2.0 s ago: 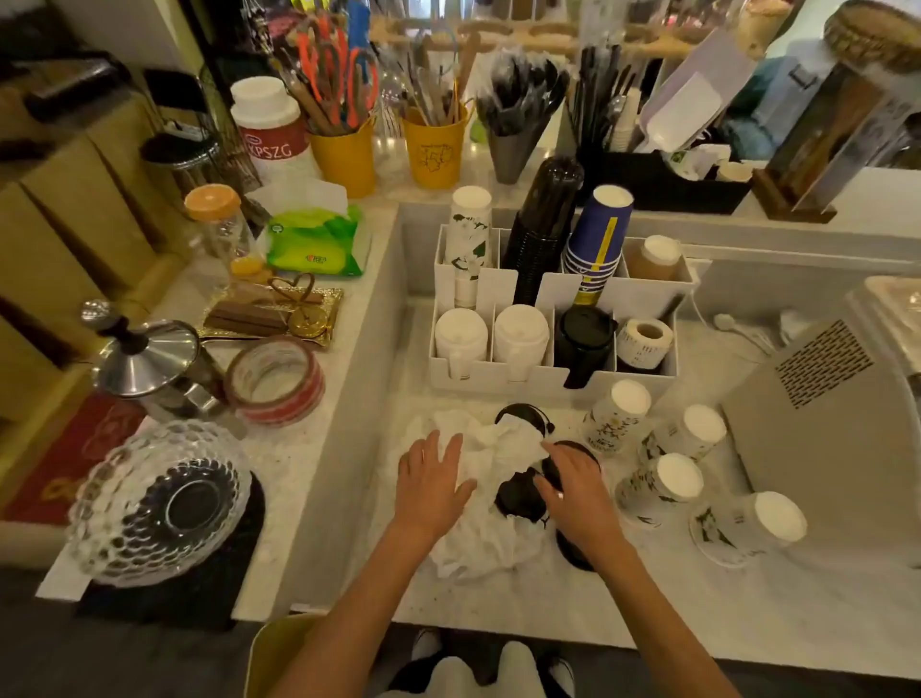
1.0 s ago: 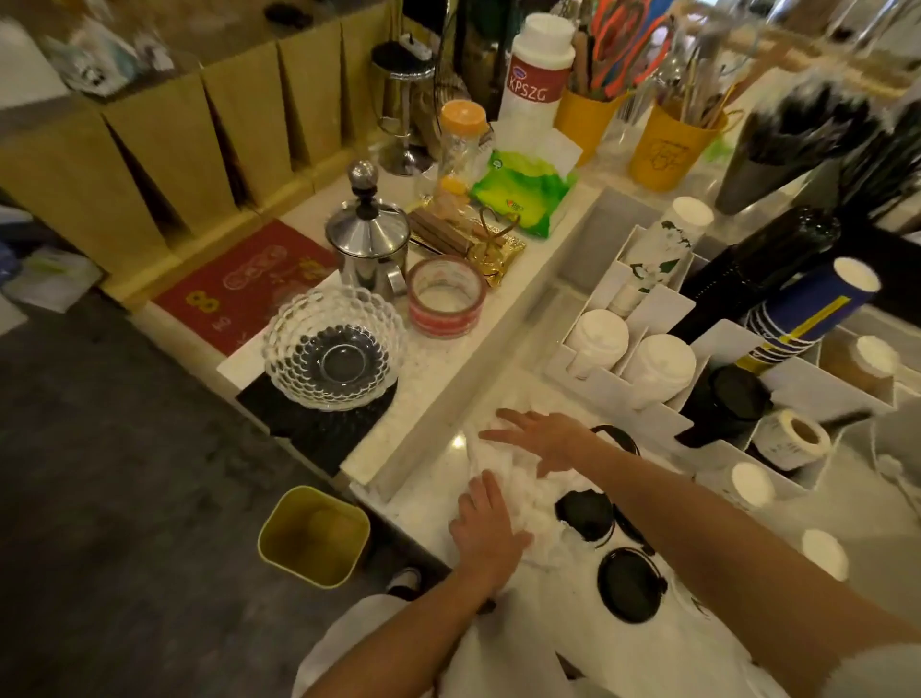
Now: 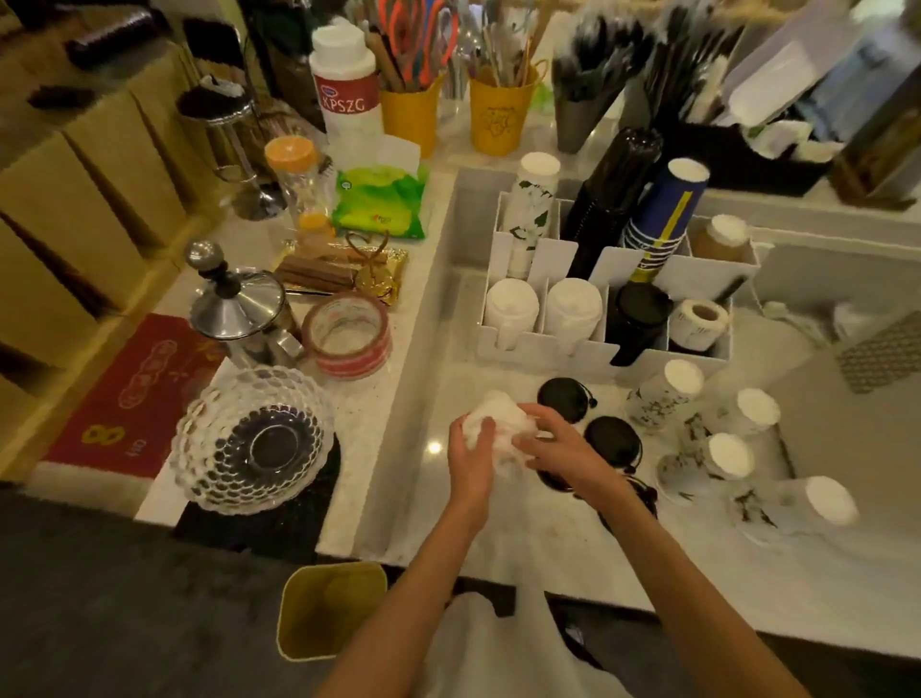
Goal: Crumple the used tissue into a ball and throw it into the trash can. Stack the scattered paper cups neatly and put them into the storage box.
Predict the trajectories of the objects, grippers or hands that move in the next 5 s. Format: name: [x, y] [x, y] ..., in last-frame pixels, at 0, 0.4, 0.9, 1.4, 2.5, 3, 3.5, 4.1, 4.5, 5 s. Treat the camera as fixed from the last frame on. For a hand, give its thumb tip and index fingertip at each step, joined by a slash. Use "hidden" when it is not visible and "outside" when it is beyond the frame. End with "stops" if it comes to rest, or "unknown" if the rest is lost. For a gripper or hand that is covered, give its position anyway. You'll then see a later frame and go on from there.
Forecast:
white tissue: [499, 426] [543, 524] [351, 696] outside [336, 597] [314, 604] [314, 604] hidden hidden hidden
left hand: [486, 418]/[475, 409] [526, 501]/[545, 497] outside/[350, 681] outside/[146, 695] [326, 621]/[329, 602] [284, 628]/[287, 618] outside [315, 682]/[323, 687] [516, 654]/[529, 627] [519, 552]/[524, 531]
right hand: [509, 435]/[515, 409] [546, 529]/[556, 504] outside outside/[186, 684] [348, 606]/[345, 597] [323, 605]/[330, 607] [178, 667]/[187, 663] outside/[472, 695] outside [667, 637]/[663, 618]

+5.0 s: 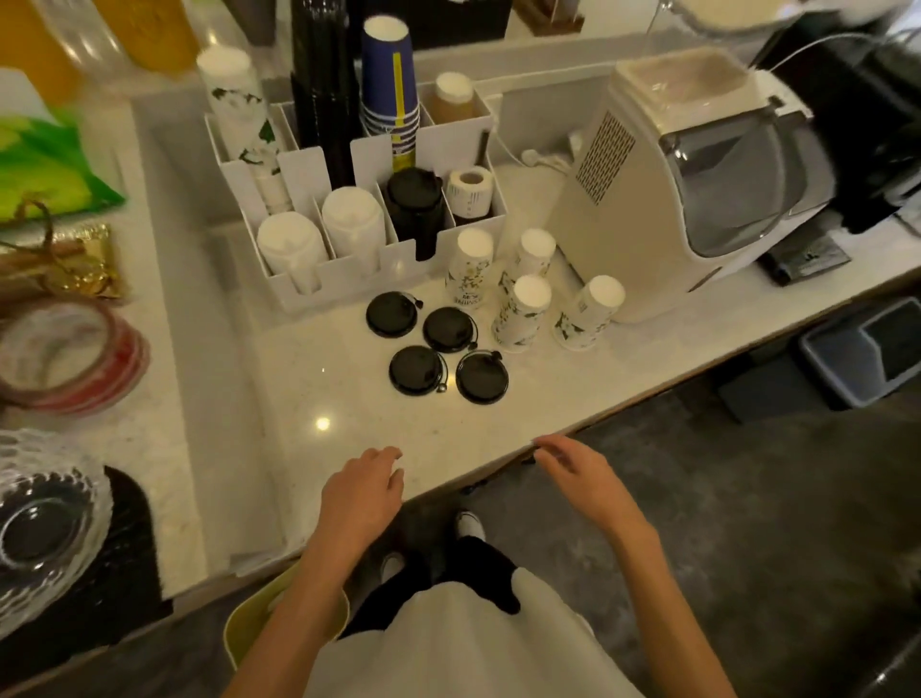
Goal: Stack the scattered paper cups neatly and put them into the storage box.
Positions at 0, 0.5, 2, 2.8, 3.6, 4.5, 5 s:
white paper cup with leaf print: [521, 312] [521, 312] [348, 346] [351, 370] [365, 372] [366, 373] hidden
white paper cup with leaf print: [469, 266] [469, 266] [462, 273] [332, 306] [357, 356] [362, 373] hidden
white paper cup with leaf print: [528, 259] [528, 259] [528, 259] [528, 259] [528, 259] [349, 299] [357, 349]
left hand: [402, 464]/[401, 444] [475, 349]/[466, 338] [380, 366]/[328, 333] [378, 370]/[332, 344] [386, 362]/[341, 339] [389, 367]/[345, 341] [395, 356]/[345, 337]
right hand: [537, 454]/[533, 442] [560, 313]/[559, 281] [460, 268]/[457, 232] [333, 303]/[293, 253] [400, 292]/[383, 244] [348, 303]/[312, 249] [370, 351]/[316, 315]

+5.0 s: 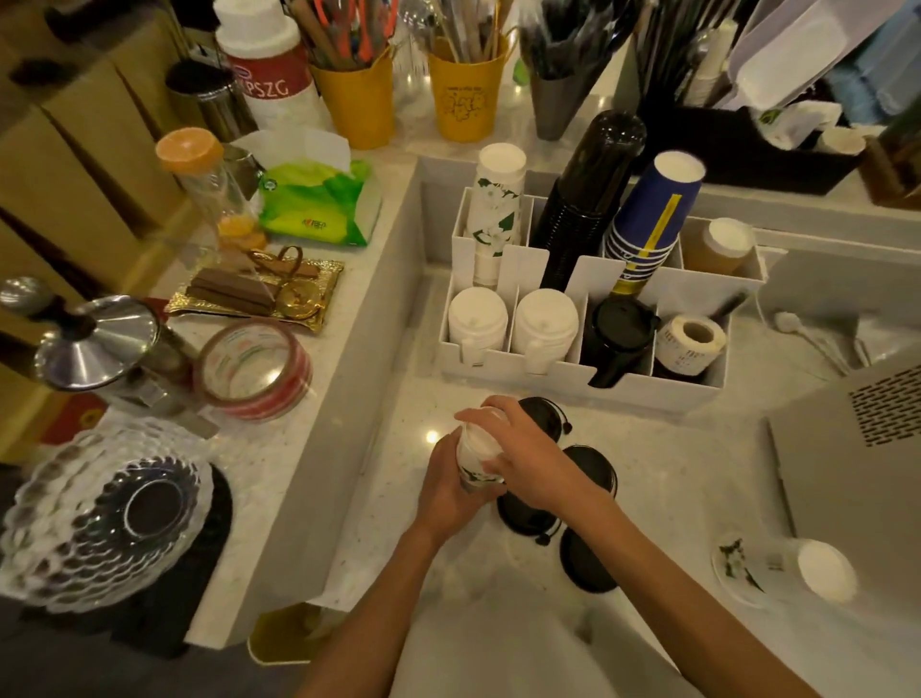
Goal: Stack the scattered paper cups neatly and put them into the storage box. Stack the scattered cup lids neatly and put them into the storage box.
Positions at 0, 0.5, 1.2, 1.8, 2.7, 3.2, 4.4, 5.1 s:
white paper cup with leaf print: [784, 570] [784, 570] [556, 407] [483, 451] [489, 434] [520, 64] [497, 162] [502, 157]
left hand: [512, 481]/[475, 430] [507, 484]/[469, 433] [507, 484]/[466, 436] [505, 483]/[464, 436] [481, 485]/[466, 429] [443, 313]/[455, 310] [442, 322]/[452, 311] [444, 322]/[453, 317]
right hand: [488, 473]/[456, 413] [755, 562]/[792, 519] [560, 422]/[562, 342] [499, 465]/[458, 427] [469, 483]/[493, 410] [483, 169]/[511, 86] [475, 224]/[508, 170] [528, 123]/[555, 72]

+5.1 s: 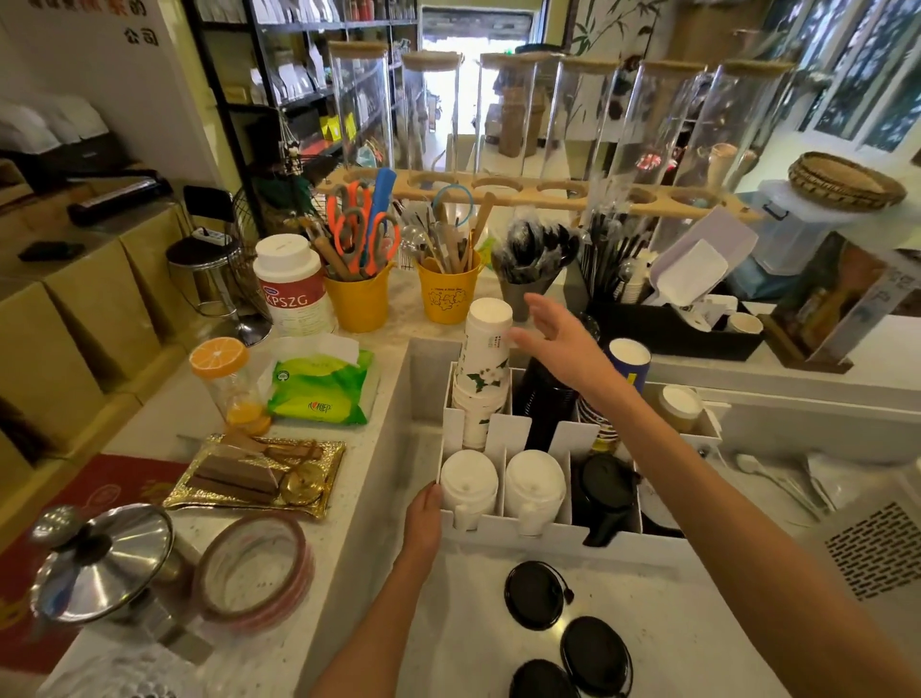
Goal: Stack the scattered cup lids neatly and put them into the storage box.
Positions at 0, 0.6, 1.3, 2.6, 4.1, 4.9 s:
black cup lid: [541, 682] outside [544, 671] [506, 694] hidden hidden
black cup lid: [594, 655] [594, 655] [594, 655] [546, 676] [469, 680] hidden
black cup lid: [534, 594] [534, 594] [534, 594] [534, 594] [520, 627] [494, 697]
left hand: [438, 488]/[445, 480] outside/[523, 652] [502, 670]/[489, 637] [481, 633]/[543, 651] [441, 636]/[476, 629] [465, 638]/[500, 639]
right hand: [511, 332]/[526, 293] outside/[555, 661] outside/[555, 674] outside/[544, 622] [517, 664]/[524, 586] outside/[499, 628]

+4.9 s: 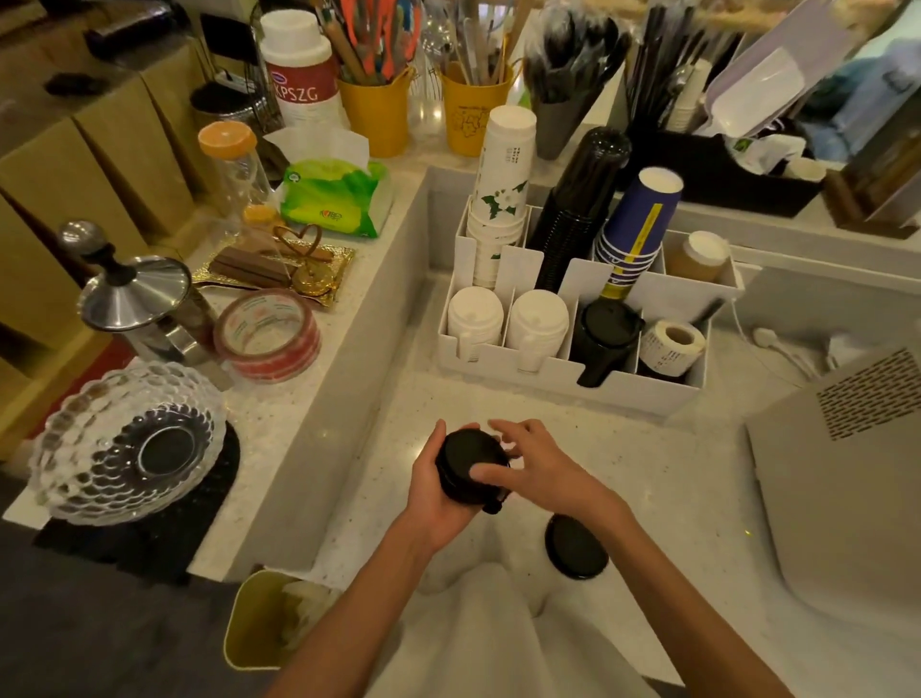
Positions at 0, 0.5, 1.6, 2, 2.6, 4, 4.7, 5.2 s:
black cup lid: [472, 465] [487, 495] hidden hidden hidden hidden hidden hidden
black cup lid: [576, 544] [571, 546] [475, 485] [479, 488] [473, 476] [522, 419] [620, 291] [608, 300]
left hand: [453, 422]/[485, 431] [474, 454]/[500, 464] [443, 450]/[485, 451] [446, 454]/[490, 456] [444, 446]/[483, 448] [502, 398]/[541, 413] [447, 301]/[448, 293] [447, 303]/[447, 292]
right hand: [469, 466]/[484, 420] [565, 584]/[568, 511] [446, 479]/[500, 461] [449, 482]/[503, 470] [453, 505]/[487, 428] [507, 455]/[523, 398] [626, 342]/[615, 278] [610, 351]/[594, 294]

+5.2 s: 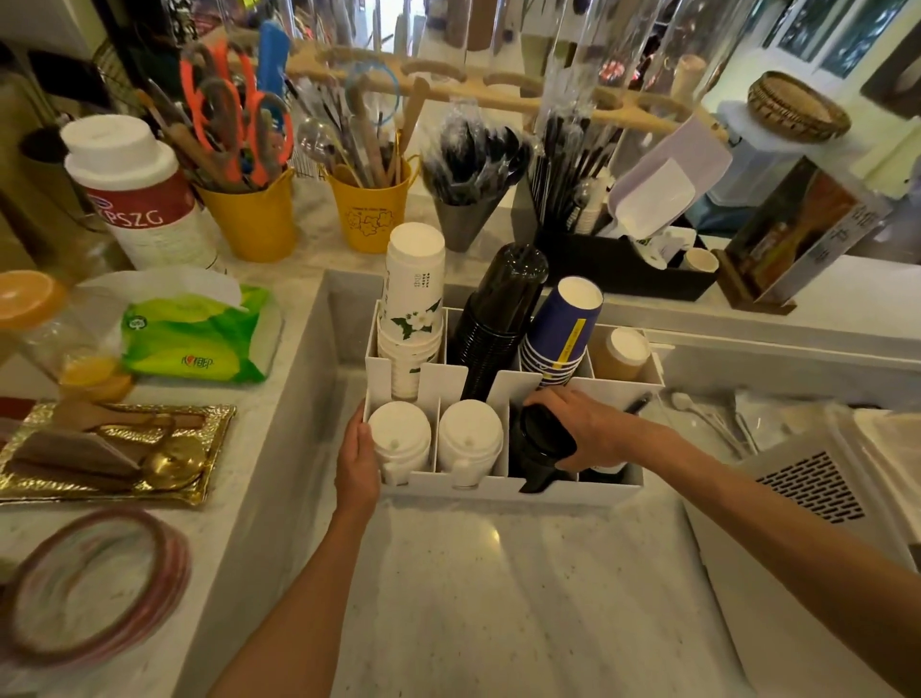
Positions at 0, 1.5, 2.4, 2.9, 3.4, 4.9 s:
right hand: [551, 469]/[526, 405] [540, 444]/[575, 407] [518, 429]/[575, 407] [541, 461]/[544, 394] [532, 456]/[569, 385] [638, 494]/[637, 482]

